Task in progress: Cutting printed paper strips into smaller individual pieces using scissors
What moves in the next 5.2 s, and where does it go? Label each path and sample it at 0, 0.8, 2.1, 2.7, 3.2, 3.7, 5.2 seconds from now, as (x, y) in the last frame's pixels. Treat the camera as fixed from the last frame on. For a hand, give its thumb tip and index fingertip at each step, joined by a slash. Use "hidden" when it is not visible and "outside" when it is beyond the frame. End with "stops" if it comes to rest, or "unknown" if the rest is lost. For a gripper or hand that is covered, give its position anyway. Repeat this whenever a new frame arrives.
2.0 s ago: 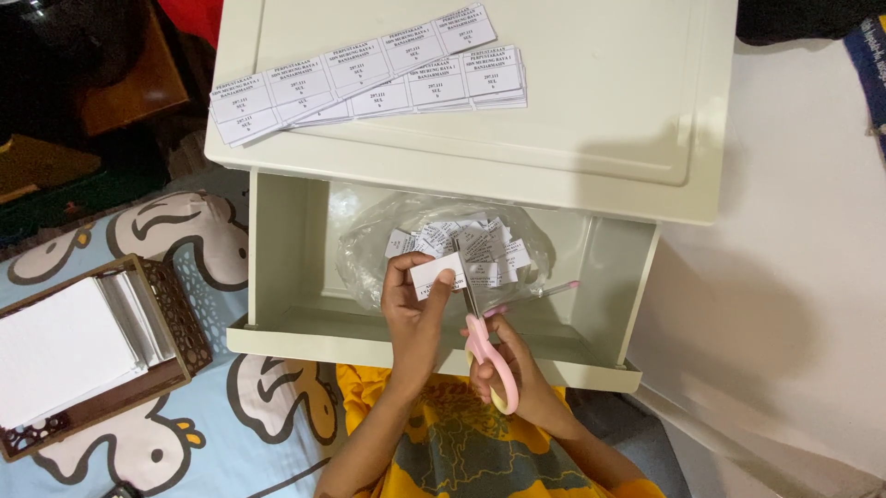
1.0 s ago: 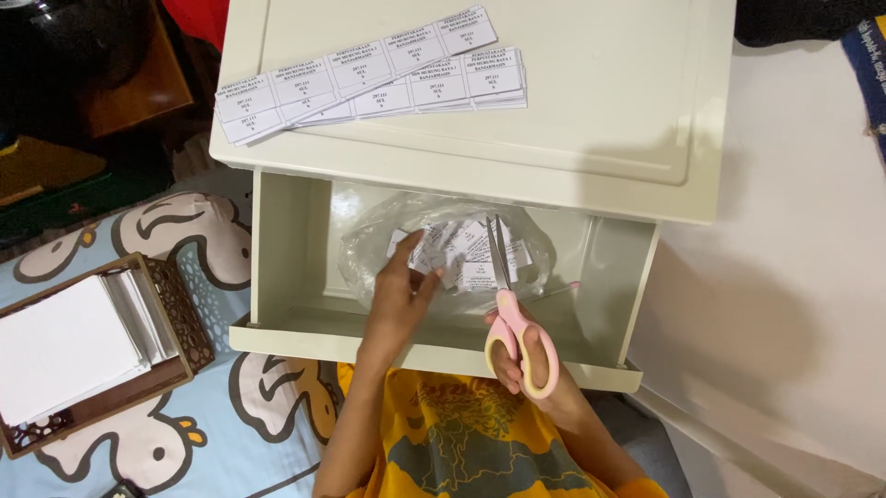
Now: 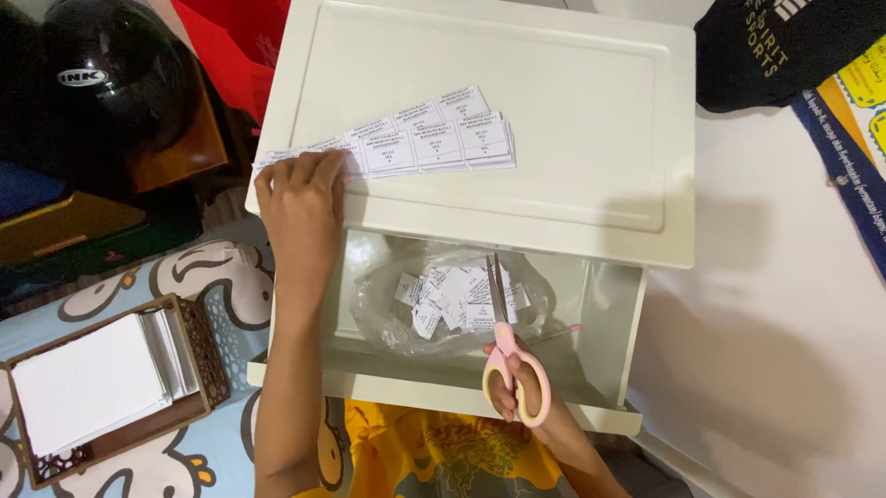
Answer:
pink-handled scissors: (505, 340) (504, 341) (509, 362) (487, 354) (484, 356) stops
printed paper label strip: (388, 155) (393, 178) (374, 256) (399, 293) (413, 309) (415, 312) (397, 307)
left hand: (339, 175)/(343, 153) (339, 181)/(342, 174) (416, 277)/(374, 282) (460, 315)/(447, 291) (468, 314)/(461, 293) (466, 318)/(460, 295) (461, 310)/(451, 282)
right hand: (510, 358)/(483, 353) (506, 361)/(482, 351) (548, 384)/(477, 367) (504, 383)/(458, 355) (496, 388)/(468, 369) (490, 386)/(475, 375) (497, 395)/(472, 373)

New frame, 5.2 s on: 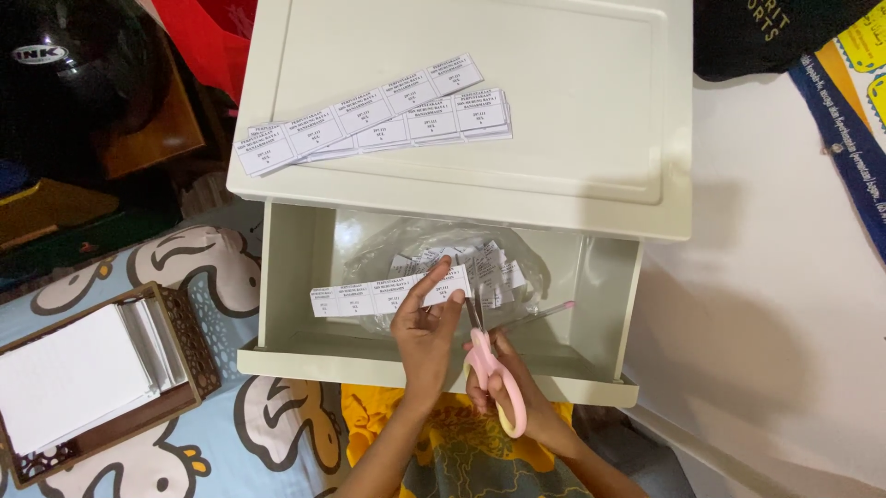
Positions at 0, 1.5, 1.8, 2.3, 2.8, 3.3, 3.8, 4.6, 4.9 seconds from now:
printed paper label strip: (390, 295) (392, 294) (388, 293) (373, 306) (404, 305) (404, 305) (406, 306) (389, 307) (389, 306)
left hand: (457, 295)/(445, 267) (455, 296)/(443, 268) (421, 299)/(418, 268) (414, 295)/(402, 261) (454, 303)/(438, 271) stops
right hand: (495, 380)/(468, 358) (468, 366)/(466, 352) (468, 366)/(466, 349) (503, 374)/(466, 349) (491, 381)/(474, 364) (490, 377)/(470, 356) (476, 374)/(471, 359) (471, 365)/(474, 360) (496, 387)/(470, 363)

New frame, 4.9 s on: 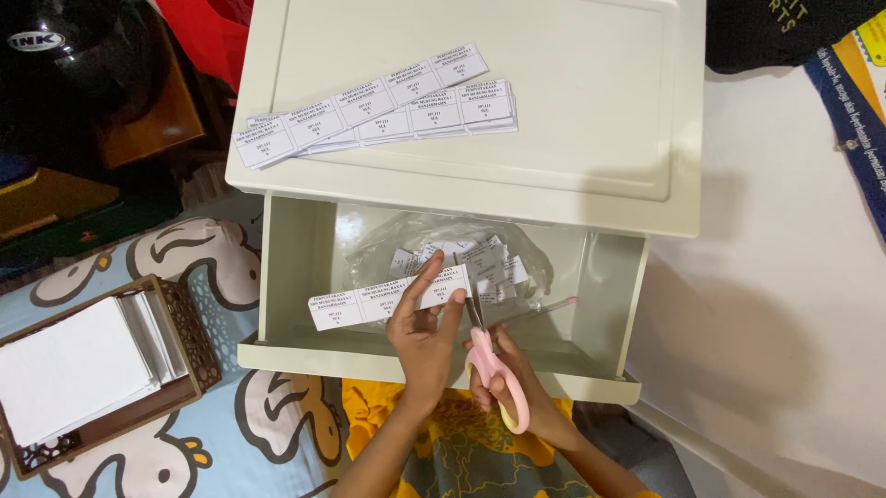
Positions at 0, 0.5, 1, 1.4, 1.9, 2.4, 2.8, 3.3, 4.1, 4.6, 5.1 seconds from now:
printed paper label strip: (389, 300) (388, 302) (388, 303) (390, 299) (388, 301) (401, 294) (423, 290) (438, 292) (442, 291) (435, 291) (418, 294)
left hand: (457, 293)/(440, 263) (458, 294)/(441, 265) (459, 294)/(443, 265) (459, 294)/(434, 263) (419, 300)/(428, 259) (426, 293)/(411, 251) (446, 296)/(438, 256) (459, 297)/(455, 259) (463, 299)/(459, 260) (466, 298)/(460, 257) (464, 295)/(448, 256)
right hand: (498, 383)/(471, 358) (485, 380)/(471, 356) (472, 372)/(482, 362) (470, 371)/(479, 358) (478, 373)/(470, 346) (500, 390)/(460, 358) (494, 385)/(475, 365) (488, 377)/(465, 351) (485, 379)/(468, 353) (469, 375)/(479, 359) (496, 384)/(469, 362)

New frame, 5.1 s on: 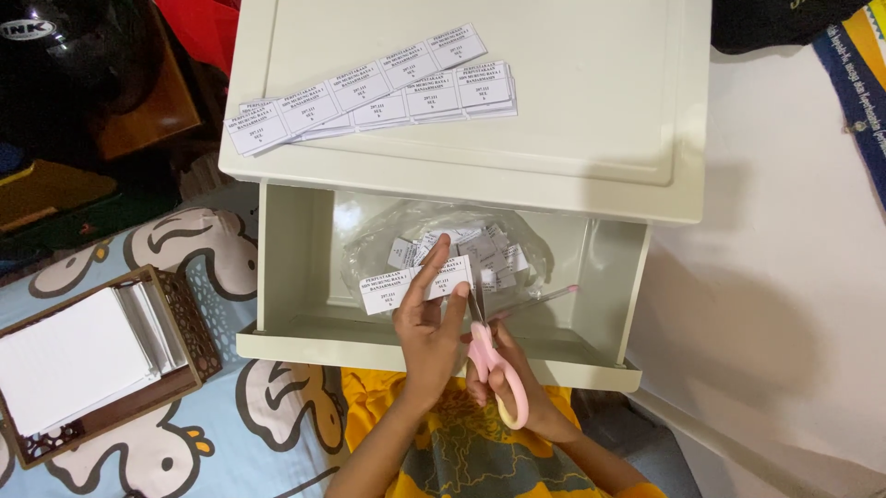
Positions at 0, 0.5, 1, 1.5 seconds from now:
right hand: (495, 376)/(468, 354) (487, 366)/(470, 343) (476, 365)/(469, 341) (469, 356)/(466, 340)

